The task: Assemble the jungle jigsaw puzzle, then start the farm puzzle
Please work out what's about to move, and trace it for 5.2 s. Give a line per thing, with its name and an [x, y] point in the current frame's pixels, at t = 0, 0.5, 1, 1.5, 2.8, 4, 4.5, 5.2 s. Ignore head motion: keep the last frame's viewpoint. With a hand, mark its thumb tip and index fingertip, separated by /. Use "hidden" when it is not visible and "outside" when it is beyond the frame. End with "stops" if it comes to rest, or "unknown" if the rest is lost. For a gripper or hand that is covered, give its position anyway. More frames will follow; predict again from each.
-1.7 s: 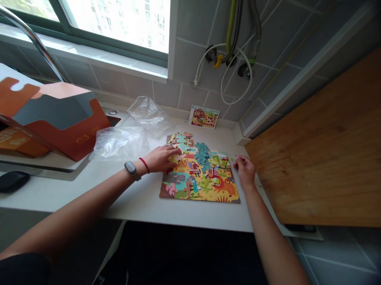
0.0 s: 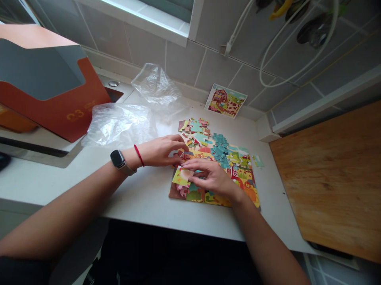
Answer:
left hand: [183, 159]/[188, 154] [177, 163]/[188, 153] [181, 156]/[190, 148] [177, 171]/[191, 149] [178, 170]/[192, 150] [187, 144]/[183, 147] [184, 143]/[176, 160] [186, 140]/[186, 139]
right hand: [190, 178]/[181, 170] [188, 174]/[174, 169] [188, 173]/[175, 171] [187, 172]/[176, 171] [181, 178]/[176, 172] [197, 165]/[189, 162] [213, 151]/[206, 150] [211, 153]/[204, 151]

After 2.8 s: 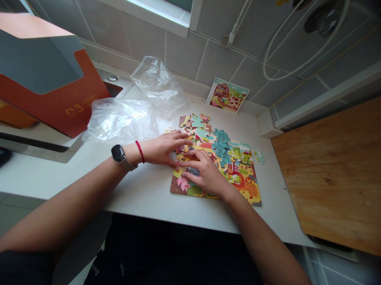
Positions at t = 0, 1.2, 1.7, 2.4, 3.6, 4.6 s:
left hand: [179, 166]/[193, 145] [188, 139]/[184, 142] [185, 138]/[177, 155] [187, 135]/[187, 134] [184, 147]/[190, 138] [187, 144]/[191, 139]
right hand: [182, 173]/[177, 167] [198, 160]/[190, 157] [214, 146]/[207, 145] [212, 148]/[205, 146] [226, 140]/[220, 136] [211, 156]/[209, 152]

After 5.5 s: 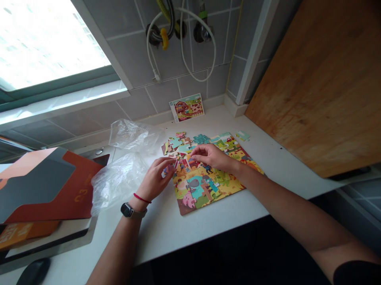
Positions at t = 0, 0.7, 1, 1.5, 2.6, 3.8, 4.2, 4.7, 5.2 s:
red and purple puzzle piece: [192, 162] [188, 162] [181, 172] [179, 175] stops
left hand: [175, 168]/[178, 162] [174, 167]/[176, 164] [172, 166]/[172, 169] [179, 177]/[171, 179] [179, 188]/[166, 186] [170, 172]/[176, 168] [168, 172]/[177, 167] [173, 169]/[173, 160] [168, 162]/[171, 159]
right hand: [190, 159]/[192, 157] [189, 163]/[190, 161] [179, 171]/[181, 169] [181, 170]/[180, 172] [181, 173]/[178, 173] [180, 178]/[176, 177] [180, 178]/[176, 176] [180, 179]/[175, 177] [180, 183]/[176, 178]

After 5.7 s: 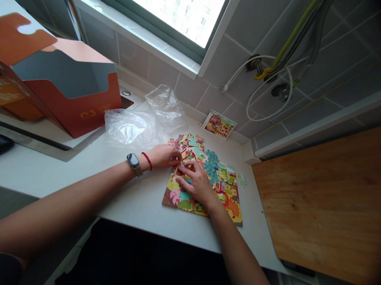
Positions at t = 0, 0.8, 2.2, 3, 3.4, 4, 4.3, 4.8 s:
left hand: [179, 161]/[178, 162] [184, 158]/[178, 160] [186, 154]/[178, 157] [184, 152]/[181, 148] [184, 151]/[180, 150] stops
right hand: [177, 178]/[177, 169] [226, 163]/[220, 161] [203, 218]/[194, 207] [206, 207]/[201, 201] [204, 196]/[201, 191] [206, 197]/[202, 192] [196, 198]/[198, 190] [194, 198]/[197, 191]

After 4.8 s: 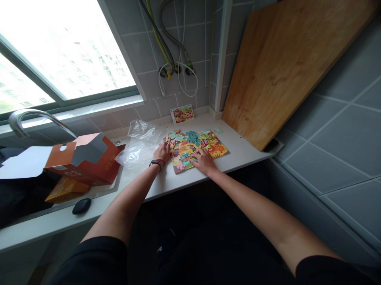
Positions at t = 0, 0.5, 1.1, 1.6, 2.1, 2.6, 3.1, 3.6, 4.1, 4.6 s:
red barn window puzzle piece: hidden hidden [204, 141] [204, 140] [184, 143] [186, 145] [192, 134] [199, 125] [207, 121] [204, 124]
left hand: [169, 144]/[169, 146] [168, 144]/[168, 145] [167, 145]/[171, 151] [180, 158]/[184, 155] [187, 166]/[190, 159] [186, 165]/[190, 159] [187, 167]/[191, 160] [183, 159]/[189, 156] [197, 147]/[198, 136] [190, 136]/[193, 136]
right hand: [190, 159]/[191, 156] [195, 159]/[193, 155] [210, 148]/[209, 144] [207, 144]/[207, 139] [192, 147]/[186, 142] [193, 148]/[188, 144] [198, 137]/[196, 132] [203, 127]/[205, 127] [211, 122]/[212, 125] [209, 123]/[210, 126]

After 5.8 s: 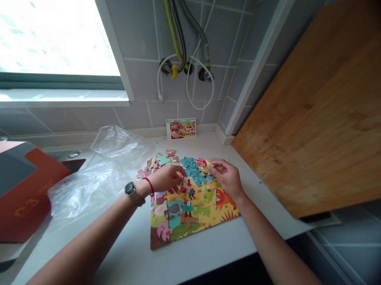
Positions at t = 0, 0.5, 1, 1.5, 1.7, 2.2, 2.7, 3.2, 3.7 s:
red barn window puzzle piece: [202, 162] [202, 162] [204, 161] [204, 162] [204, 161] [188, 180] [188, 184] stops
reddish brown puzzle piece: hidden hidden hidden [188, 161] [181, 154] [175, 141] [170, 156] stops
bunch of teal-backed puzzle pieces: [191, 168] [191, 168] [191, 168] [191, 168] [191, 168] [191, 168] [191, 168] [194, 168] [197, 157]
left hand: [182, 182]/[184, 180] [188, 178]/[192, 168] [186, 168]/[189, 169] [184, 163]/[185, 162] [180, 155]/[178, 154] [186, 151]/[180, 150] [167, 166]/[169, 160] [162, 165]/[161, 161] [160, 159]/[157, 157]
right hand: [208, 168]/[209, 166] [210, 166]/[211, 165] [211, 165]/[212, 165] [211, 164]/[211, 165] [212, 165]/[212, 165] [198, 184]/[197, 176] [203, 174]/[201, 173] [192, 174]/[191, 164] [196, 154]/[196, 157]

